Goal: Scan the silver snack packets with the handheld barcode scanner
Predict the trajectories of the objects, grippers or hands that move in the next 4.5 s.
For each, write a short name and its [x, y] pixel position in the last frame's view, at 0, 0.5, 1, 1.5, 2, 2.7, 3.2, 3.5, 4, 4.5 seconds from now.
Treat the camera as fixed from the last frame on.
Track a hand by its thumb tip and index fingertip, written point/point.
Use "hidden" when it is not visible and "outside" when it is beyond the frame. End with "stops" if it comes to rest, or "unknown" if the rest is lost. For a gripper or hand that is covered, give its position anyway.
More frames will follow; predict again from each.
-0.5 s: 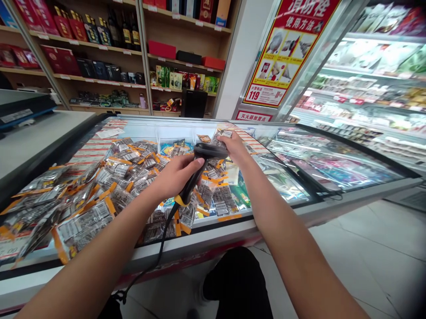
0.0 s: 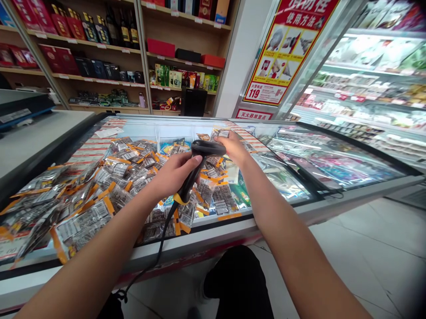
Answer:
black and yellow barcode scanner: [198, 162] [196, 158] [183, 147] [185, 148] [186, 148] [193, 156] [190, 154] [192, 155] [197, 159] [196, 158]
silver and orange snack packet: hidden hidden hidden hidden [216, 136] [216, 127] hidden hidden hidden hidden
silver and orange snack packet: hidden hidden hidden hidden hidden hidden [242, 136] [237, 133] [225, 126] [221, 127]
left hand: [205, 154]/[198, 171] [200, 149]/[196, 165] [184, 136]/[186, 153] [188, 139]/[187, 156] [188, 138]/[188, 155] [199, 146]/[194, 163] [195, 144]/[191, 161] [195, 144]/[192, 161] [202, 150]/[196, 166] [203, 150]/[197, 165]
right hand: [214, 138]/[216, 134] [211, 139]/[215, 137] [215, 145]/[217, 133] [208, 147]/[223, 144] [213, 138]/[215, 139] [220, 128]/[213, 131] [240, 142]/[246, 141] unknown

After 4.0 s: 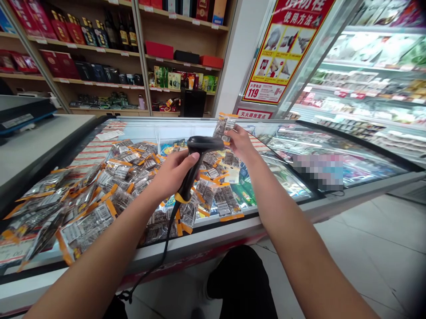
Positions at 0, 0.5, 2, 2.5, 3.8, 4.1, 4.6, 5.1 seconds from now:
black and yellow barcode scanner: [197, 160] [197, 159] [185, 176] [185, 176] [198, 156] [234, 174] [174, 170] [231, 147]
pile of silver and orange snack packets: [120, 191] [120, 191] [120, 191] [120, 191] [129, 189] [133, 190] [130, 184] [136, 184]
right hand: [223, 132]/[229, 129] [218, 135]/[222, 131] [206, 166]/[243, 90] [189, 193]/[211, 115] [190, 170]/[193, 173] [225, 187]/[223, 184] [175, 183]/[174, 183] [229, 158]/[226, 158]

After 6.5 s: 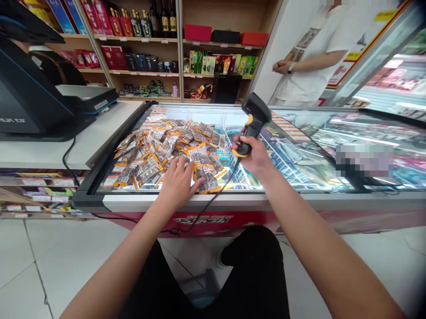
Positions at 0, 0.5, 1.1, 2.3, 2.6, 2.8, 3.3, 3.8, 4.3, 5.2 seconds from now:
black and yellow barcode scanner: [254, 123] [271, 141] [266, 151] [275, 134] [277, 130] [265, 135] [259, 144] [259, 144] [263, 136] [275, 131]
silver and orange snack packet: hidden [216, 160] [218, 126] hidden hidden hidden hidden hidden hidden hidden
silver and orange snack packet: hidden hidden hidden hidden hidden [225, 144] [217, 123] [218, 124] [240, 136] hidden
left hand: [202, 179]/[195, 165] [219, 167]/[212, 149] [217, 129]/[220, 120] [223, 141]/[219, 135] [223, 146]/[220, 140] [226, 147]/[224, 141] [219, 129]/[219, 129] [221, 131]/[219, 129] [237, 137]/[236, 134] [227, 142]/[233, 135]
right hand: [241, 135]/[242, 132] [273, 138]/[266, 141] [265, 145]/[258, 153] unknown

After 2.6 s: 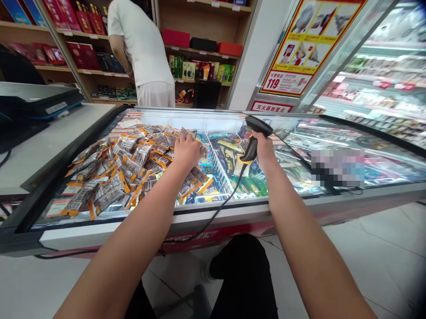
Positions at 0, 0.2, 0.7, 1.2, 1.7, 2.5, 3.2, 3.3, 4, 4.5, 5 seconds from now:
black and yellow barcode scanner: [256, 136] [245, 141] [239, 151] [239, 151] [243, 143] [253, 137] [242, 149] [242, 150] [250, 139] [257, 139] [251, 141]
silver and orange snack packet: hidden [206, 151] [196, 129] [197, 131] [220, 143] hidden hidden hidden hidden hidden hidden
silver and orange snack packet: hidden hidden hidden hidden hidden hidden [201, 125] [199, 129] [235, 146] hidden hidden
left hand: [203, 153]/[201, 147] [206, 154]/[204, 148] [198, 136]/[198, 135] [200, 137]/[199, 136] [217, 145]/[216, 141] [207, 150]/[213, 142] [195, 137]/[194, 134] [196, 136]/[194, 134] [211, 146]/[210, 145] [199, 155]/[196, 151] [213, 160]/[208, 148]
right hand: [250, 132]/[247, 136] [241, 136]/[238, 141] [233, 146]/[232, 151] [233, 148]/[232, 153] [239, 139]/[232, 142] [249, 131]/[246, 139] [236, 146]/[234, 151] [235, 146]/[234, 152] [246, 136]/[239, 138] [252, 135]/[253, 135] [246, 137]/[243, 139]

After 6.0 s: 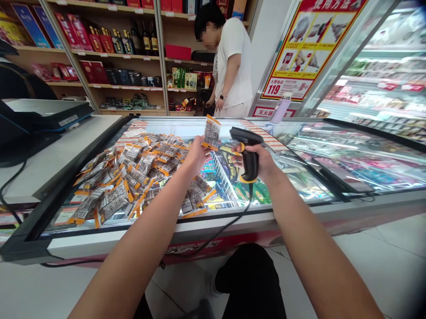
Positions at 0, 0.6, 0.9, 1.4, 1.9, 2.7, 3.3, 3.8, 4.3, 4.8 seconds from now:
black and yellow barcode scanner: [250, 151] [260, 143] [275, 139] [256, 149] [248, 156] [243, 160] [244, 161] [255, 146] [263, 143] [259, 143]
silver and orange snack packet: [212, 133] [231, 160] [237, 158] hidden hidden hidden hidden hidden hidden hidden
silver and orange snack packet: hidden hidden [193, 144] [208, 131] [205, 137] [200, 139] [200, 137] [219, 157] [233, 163] hidden
left hand: [204, 139]/[214, 139] [229, 170]/[229, 161] [205, 156]/[196, 151] [202, 138]/[201, 133] [213, 145]/[199, 129] [206, 139]/[199, 135] [207, 143]/[198, 130] [221, 168]/[216, 152] [233, 177]/[229, 165] [200, 172]/[198, 165]
right hand: [245, 148]/[242, 150] [258, 138]/[254, 141] [278, 133]/[273, 136] [255, 144]/[251, 146] [243, 154]/[239, 158] [236, 160]/[237, 163] [235, 160]/[237, 163] [250, 145]/[248, 146] [258, 139]/[256, 141] [255, 142]/[252, 142]

